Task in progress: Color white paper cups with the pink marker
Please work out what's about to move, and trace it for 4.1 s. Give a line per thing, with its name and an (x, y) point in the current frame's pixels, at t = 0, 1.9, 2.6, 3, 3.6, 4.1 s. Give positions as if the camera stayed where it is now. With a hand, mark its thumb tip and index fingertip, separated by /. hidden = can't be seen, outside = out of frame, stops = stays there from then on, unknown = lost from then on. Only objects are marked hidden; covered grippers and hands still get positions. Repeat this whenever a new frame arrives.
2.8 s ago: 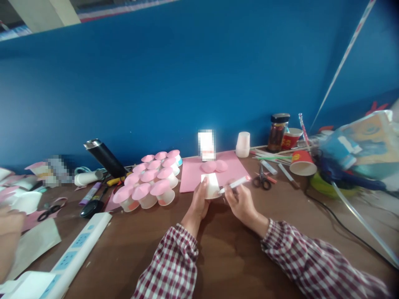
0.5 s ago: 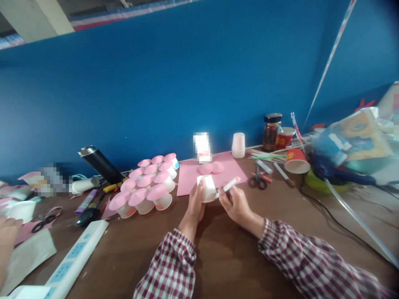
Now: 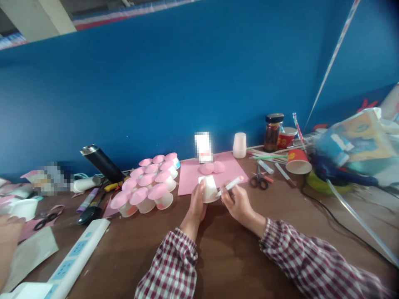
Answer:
white paper cup: (209, 189) hidden (205, 182) (203, 182) stops
pink marker with white barrel: (230, 185) (237, 181) (231, 186) (230, 187) (225, 193) (225, 194)
right hand: (222, 188)/(223, 195) (230, 180)/(229, 187) (224, 182)/(221, 177) (225, 183)/(221, 175) (221, 191)/(217, 182) (221, 193)/(217, 184)

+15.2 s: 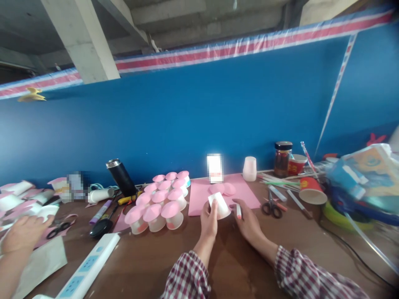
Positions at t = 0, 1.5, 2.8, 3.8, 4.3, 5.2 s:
pink marker with white barrel: (239, 212) (238, 201) stops
left hand: (216, 199)/(219, 202) (208, 198)/(211, 198) (209, 198)/(213, 200) (209, 197)/(213, 199) (209, 197)/(213, 200) (209, 197)/(214, 203)
right hand: (236, 212)/(232, 201) (232, 201)/(234, 211) stops

